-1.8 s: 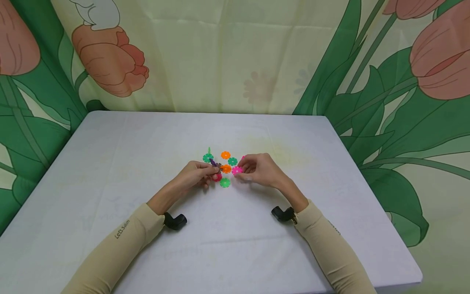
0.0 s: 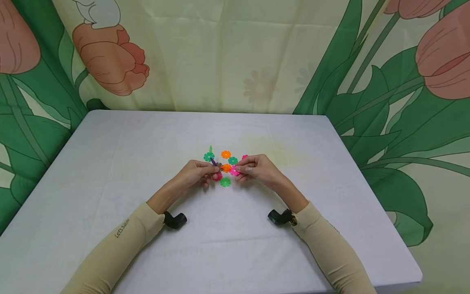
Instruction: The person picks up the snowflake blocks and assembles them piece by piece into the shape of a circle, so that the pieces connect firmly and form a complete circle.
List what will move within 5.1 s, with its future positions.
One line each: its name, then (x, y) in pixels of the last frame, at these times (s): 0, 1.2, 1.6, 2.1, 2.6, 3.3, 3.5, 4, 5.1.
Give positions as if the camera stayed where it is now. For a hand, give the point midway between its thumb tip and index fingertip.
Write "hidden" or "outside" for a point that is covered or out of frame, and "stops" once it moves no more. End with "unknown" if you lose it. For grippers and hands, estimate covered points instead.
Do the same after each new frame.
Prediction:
pink snowflake block: (235, 171) (231, 173) (229, 174) (226, 174) (225, 174) (223, 169) stops
right hand: (238, 169) (234, 172) (233, 176) (231, 176) (230, 176) (232, 179) (230, 182) (229, 184) (232, 183)

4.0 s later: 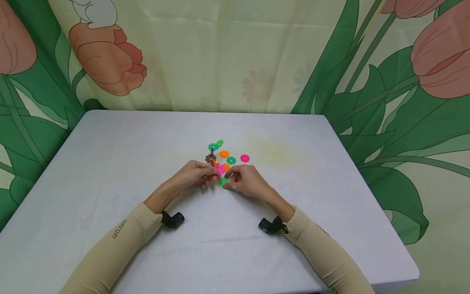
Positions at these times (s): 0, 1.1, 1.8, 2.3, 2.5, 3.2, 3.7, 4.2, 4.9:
light green snowflake block: (223, 181) (226, 183) (228, 181) (229, 174) (229, 172) (227, 171) stops
right hand: (227, 184) (230, 183) (233, 181) (234, 174) (235, 173) (233, 172) stops

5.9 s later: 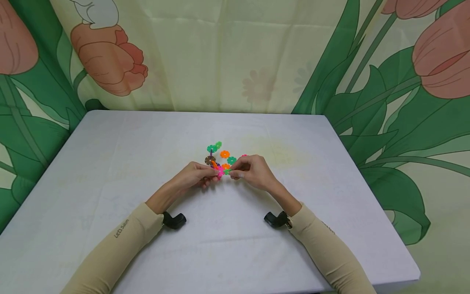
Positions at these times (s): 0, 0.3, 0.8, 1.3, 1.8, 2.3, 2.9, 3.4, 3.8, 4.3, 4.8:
pink snowflake block: (245, 155) (245, 155) (245, 155) (245, 155) (245, 155) (246, 158) (240, 165) (236, 168) stops
right hand: (233, 175) (232, 175) (232, 174) (238, 168) (250, 158) (250, 158) (246, 166) (241, 170) stops

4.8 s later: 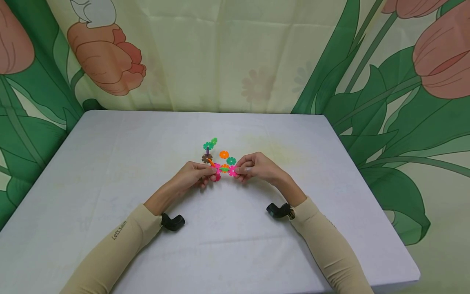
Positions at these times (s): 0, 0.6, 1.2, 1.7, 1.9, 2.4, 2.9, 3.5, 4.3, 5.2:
multicolored snowflake block chain: (207, 158) (207, 158) (208, 159) (206, 150) (203, 149) (200, 147) stops
pink snowflake block: (216, 168) (216, 169) (216, 170) (211, 162) (208, 162) (204, 161) stops
light green snowflake block: (225, 170) (224, 172) (224, 172) (219, 166) (215, 166) (211, 165) stops
pink snowflake block: (233, 171) (232, 173) (230, 174) (226, 170) (222, 171) (219, 168) stops
right hand: (239, 172) (238, 174) (237, 175) (231, 171) (228, 172) (234, 166) (233, 165) (238, 167) (233, 168) (229, 170)

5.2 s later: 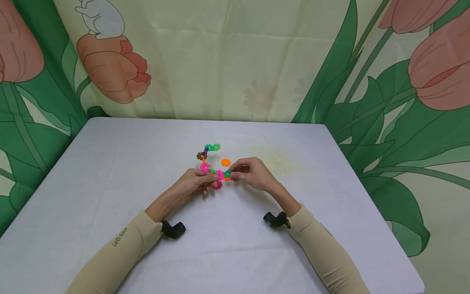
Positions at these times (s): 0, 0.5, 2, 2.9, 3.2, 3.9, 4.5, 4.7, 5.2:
multicolored snowflake block chain: (202, 155) (203, 155) (202, 155) (205, 153) (210, 151) stops
pink snowflake block: (206, 168) (206, 168) (204, 168) (205, 165) (206, 160) stops

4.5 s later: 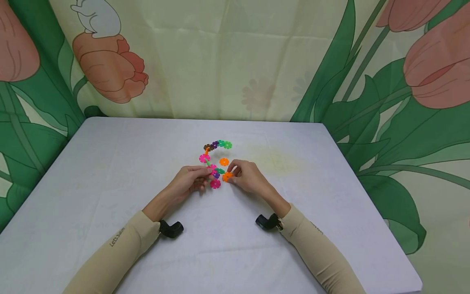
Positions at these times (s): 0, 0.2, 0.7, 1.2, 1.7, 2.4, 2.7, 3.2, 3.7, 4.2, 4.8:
pink snowflake block: (204, 158) (204, 158) (203, 157) (203, 157) (204, 157) (205, 156) (205, 156) (204, 157) (206, 159) (206, 154) (203, 149)
right hand: (230, 178) (231, 178) (231, 179) (233, 174) (233, 173) (232, 175) (231, 175) (232, 174) (232, 177) (228, 170) (222, 172)

